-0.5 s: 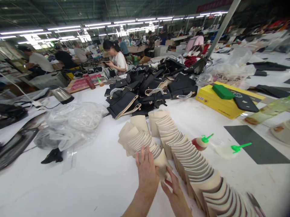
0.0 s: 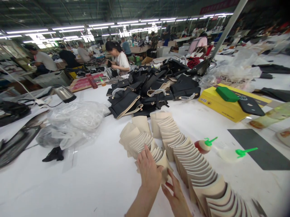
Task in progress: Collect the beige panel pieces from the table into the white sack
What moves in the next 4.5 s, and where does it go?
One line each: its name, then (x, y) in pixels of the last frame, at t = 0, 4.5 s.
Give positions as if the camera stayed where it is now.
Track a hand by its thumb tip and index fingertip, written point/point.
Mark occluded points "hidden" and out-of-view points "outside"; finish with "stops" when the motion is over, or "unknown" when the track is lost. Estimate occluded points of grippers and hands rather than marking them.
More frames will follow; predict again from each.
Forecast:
left hand: (159, 166)/(146, 146) (139, 155)/(138, 144)

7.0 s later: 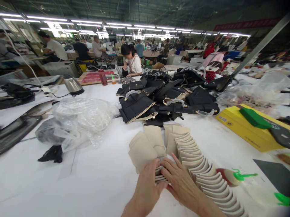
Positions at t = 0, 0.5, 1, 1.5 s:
stack of beige panels: (159, 172) (158, 179) (158, 179) (160, 178)
stack of beige panels: (146, 143) (146, 143) (146, 143) (153, 140)
left hand: (157, 176)/(158, 159) (147, 157)/(147, 151) (147, 153)/(148, 151) (150, 131)/(148, 133)
right hand: (166, 180)/(159, 173) (165, 183)/(160, 176) (163, 191)/(161, 179) (163, 190)/(160, 175)

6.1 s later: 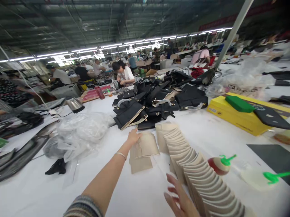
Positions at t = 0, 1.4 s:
left hand: (141, 133)/(139, 131) (137, 136)/(138, 137)

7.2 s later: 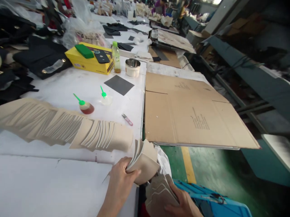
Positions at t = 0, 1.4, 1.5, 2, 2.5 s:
stack of beige panels: (161, 196) (158, 171) stops
stack of beige panels: (144, 162) hidden hidden (152, 168) (152, 168)
right hand: (172, 202)/(168, 185) (159, 175)/(158, 168) (159, 175)/(158, 168) (159, 166)/(161, 161) (162, 168)/(163, 169)

